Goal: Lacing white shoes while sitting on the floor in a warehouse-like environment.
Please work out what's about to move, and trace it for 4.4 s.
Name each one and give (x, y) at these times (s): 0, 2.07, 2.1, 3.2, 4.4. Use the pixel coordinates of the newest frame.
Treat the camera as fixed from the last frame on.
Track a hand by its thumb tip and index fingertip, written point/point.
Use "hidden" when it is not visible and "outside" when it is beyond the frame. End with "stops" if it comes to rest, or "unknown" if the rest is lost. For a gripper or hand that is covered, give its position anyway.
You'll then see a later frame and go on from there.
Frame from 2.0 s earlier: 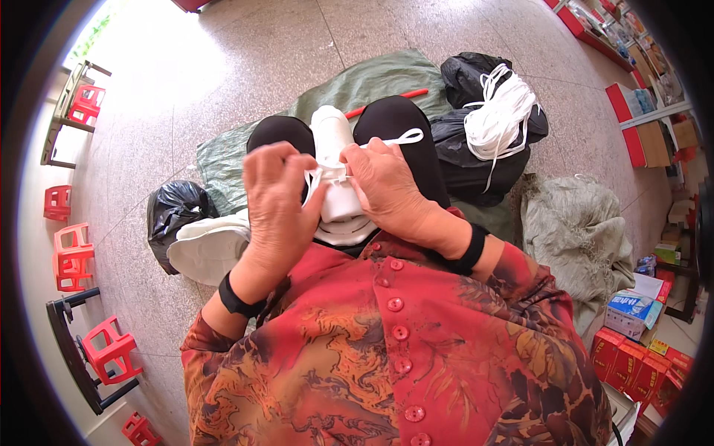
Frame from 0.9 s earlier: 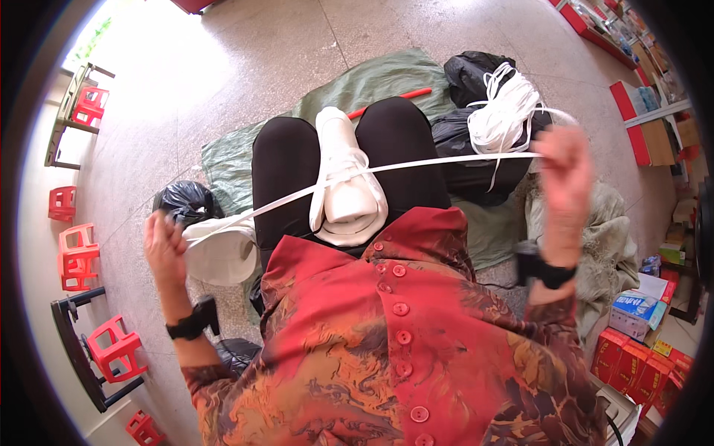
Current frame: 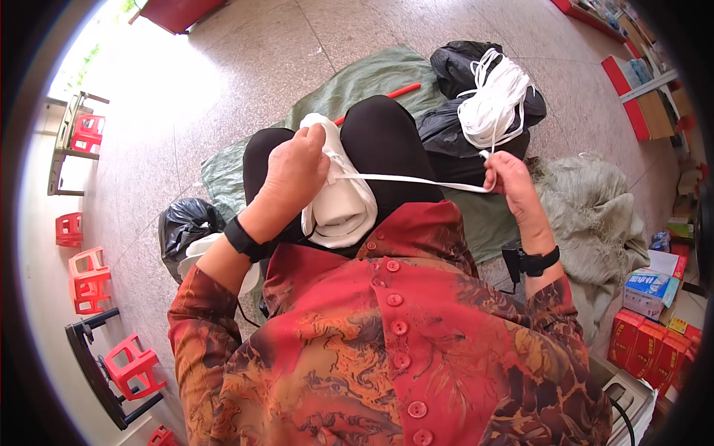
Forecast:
white shoelace: (348, 176) (341, 179) (341, 179) (330, 180) (323, 182)
left hand: (320, 153)/(314, 150) (316, 211)/(319, 199) (316, 211)/(318, 199) (191, 234)/(195, 214) (293, 199)/(296, 193)
right hand: (495, 153)/(490, 162) (379, 171)/(384, 176) (377, 177)/(382, 183) (548, 106)/(532, 101) (353, 189)/(351, 186)

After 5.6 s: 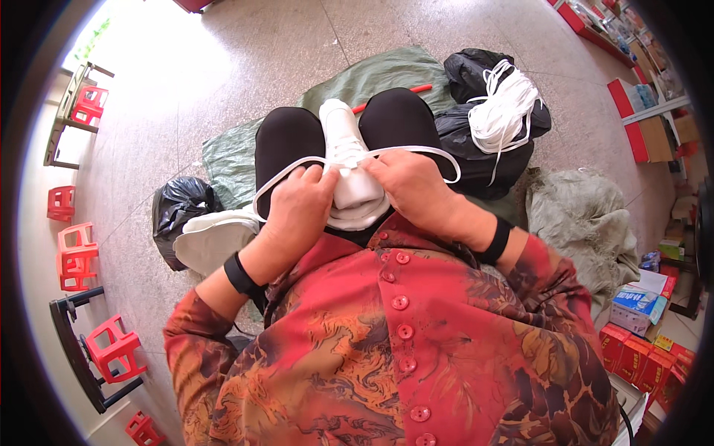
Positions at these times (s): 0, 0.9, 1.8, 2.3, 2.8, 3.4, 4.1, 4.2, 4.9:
white shoe upper: (348, 164) (364, 170) (364, 170) (364, 170) (364, 170) (364, 170) (362, 171) (358, 169) (357, 168)
white shoelace: (348, 161) (361, 164) (383, 167) (382, 178) (379, 179) (380, 172) (363, 161) (361, 160) (353, 164)
left hand: (327, 190)/(334, 179) (334, 164)/(333, 182) (281, 148)/(276, 160) (334, 168)/(336, 158) (345, 154)/(338, 145) (332, 161)/(332, 173) (366, 159)/(369, 154) (371, 159)/(368, 155) (382, 154)/(381, 158)
right hand: (380, 179)/(373, 169) (337, 130)/(357, 150) (616, 153)/(603, 186) (580, 212)/(562, 232) (518, 179)/(513, 198) (533, 170)/(526, 187) (357, 224)/(349, 192) (341, 216)/(338, 184) (327, 212)/(338, 208)

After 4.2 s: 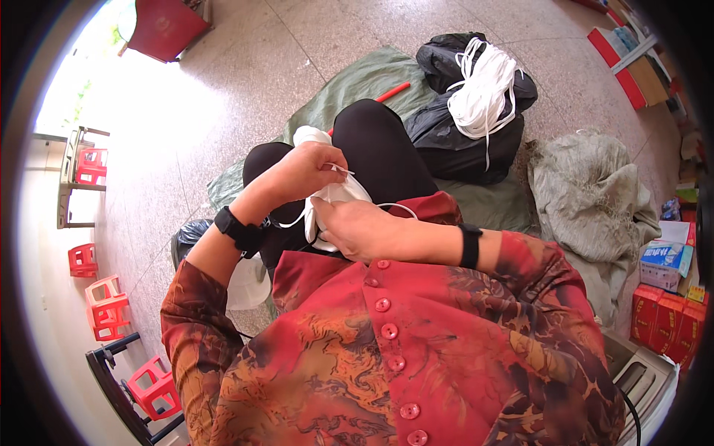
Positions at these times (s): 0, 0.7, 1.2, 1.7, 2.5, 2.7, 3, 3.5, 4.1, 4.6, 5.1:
left hand: (344, 178)/(343, 173) (355, 170)/(356, 173) (209, 180)/(201, 207) (234, 237)/(240, 249) (296, 214)/(296, 209) (294, 213)/(295, 208) (297, 212)/(298, 210) (298, 209)/(299, 207) (301, 211)/(303, 209) (316, 222)/(309, 209) (318, 221)/(320, 208)
right hand: (326, 238)/(319, 208) (313, 236)/(324, 229) (438, 65)/(421, 67) (384, 169)/(368, 151) (358, 188)/(361, 188) (351, 188)/(357, 185) (359, 191)/(357, 189) (356, 189)/(350, 182) (356, 196)/(358, 187) (362, 202)/(364, 185) (356, 202)/(351, 195)

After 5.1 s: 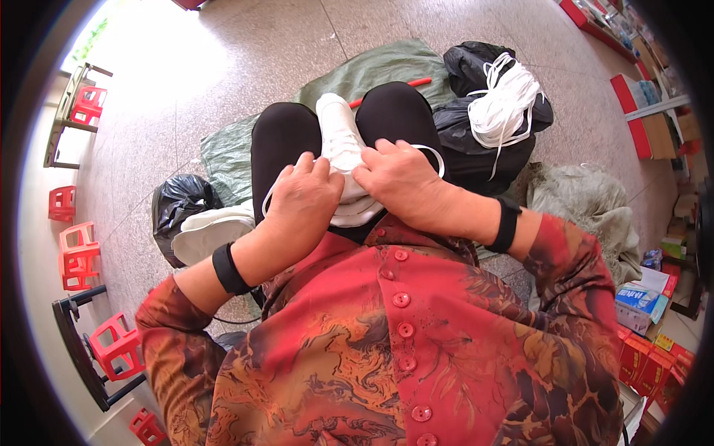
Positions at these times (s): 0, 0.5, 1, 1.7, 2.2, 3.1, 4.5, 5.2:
white shoe upper: (345, 156) (356, 161) (356, 161) (356, 163) (356, 159) (359, 172) (347, 160) (342, 160)
white shoelace: (346, 154) (335, 172) (355, 171) (363, 180) (342, 166) (370, 146) (346, 168) (343, 167)
left hand: (328, 195)/(332, 181) (315, 157)/(323, 142) (311, 170)/(314, 200) (345, 165)/(334, 160) (341, 137)/(336, 146) (341, 153)/(349, 157) (304, 193)/(311, 180) (305, 190)/(305, 187)
right hand: (372, 182)/(369, 175) (352, 210)/(360, 205) (360, 140)/(365, 158) (458, 200)/(481, 212) (341, 216)/(335, 183) (375, 106)/(378, 104) (386, 172)/(385, 172) (375, 178)/(382, 179)

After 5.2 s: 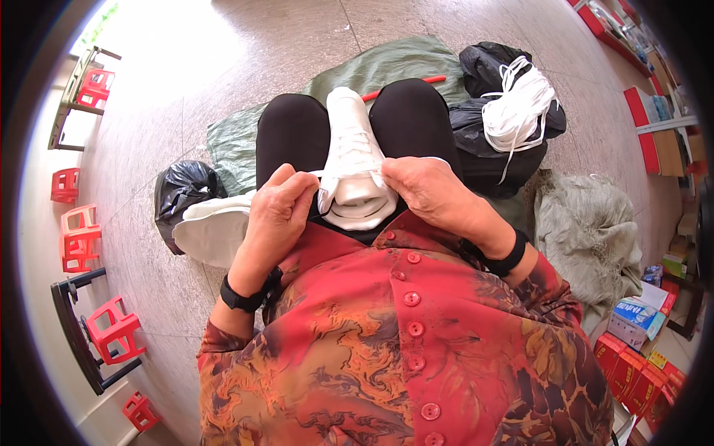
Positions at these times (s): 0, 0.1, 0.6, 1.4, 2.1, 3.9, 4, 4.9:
white shoelace: (354, 166) (354, 165) (358, 164) (364, 159) (372, 171) (386, 192) (386, 193) (382, 157)
left hand: (313, 187)/(313, 185) (313, 186)/(314, 185) (321, 195)/(328, 190) (348, 207)/(352, 203) (367, 188)/(368, 184) (367, 171)/(368, 158) (368, 171)/(369, 158) (367, 159)/(372, 148)
right hand: (386, 179)/(393, 181) (386, 181)/(392, 181) (387, 179)/(394, 180) (389, 179)/(393, 178) (401, 208)/(389, 175) (443, 194)/(458, 206) (440, 200)/(456, 211) (395, 134)/(413, 163)

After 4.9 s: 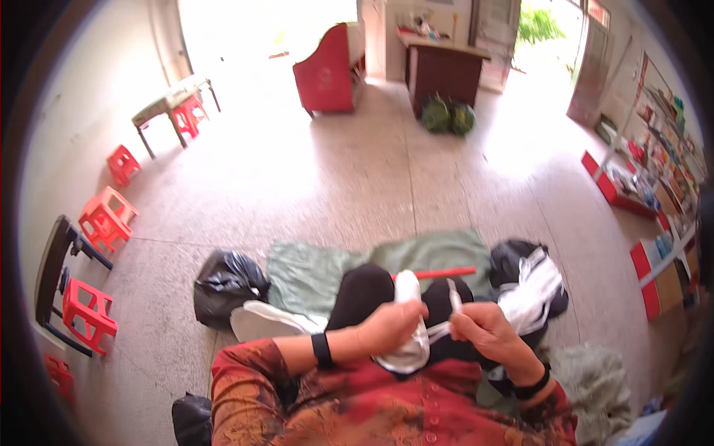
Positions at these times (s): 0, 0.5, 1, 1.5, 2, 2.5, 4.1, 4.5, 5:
white shoelace: (432, 330) (444, 316) (412, 334) (421, 341) (406, 328) (410, 330) hidden hidden hidden
white shoe upper: (268, 322) (268, 322) (268, 322) (268, 322) (268, 322) (268, 336) (405, 319) (403, 326) (411, 324)
left hand: (416, 329)/(422, 322) (410, 350)/(411, 342) (404, 337)/(410, 340) (405, 346)/(409, 343) (384, 292)/(384, 294) (256, 344)/(254, 351) (388, 345)/(380, 330) (366, 350)/(374, 335) (379, 332)/(382, 329)
right hand: (450, 319)/(453, 337) (472, 302)/(472, 317) (411, 353)/(418, 365) (444, 316)/(439, 338) (412, 351)/(409, 346) (418, 351)/(419, 353) (410, 338)/(422, 315) (463, 340)/(457, 335) (493, 345)/(496, 344)

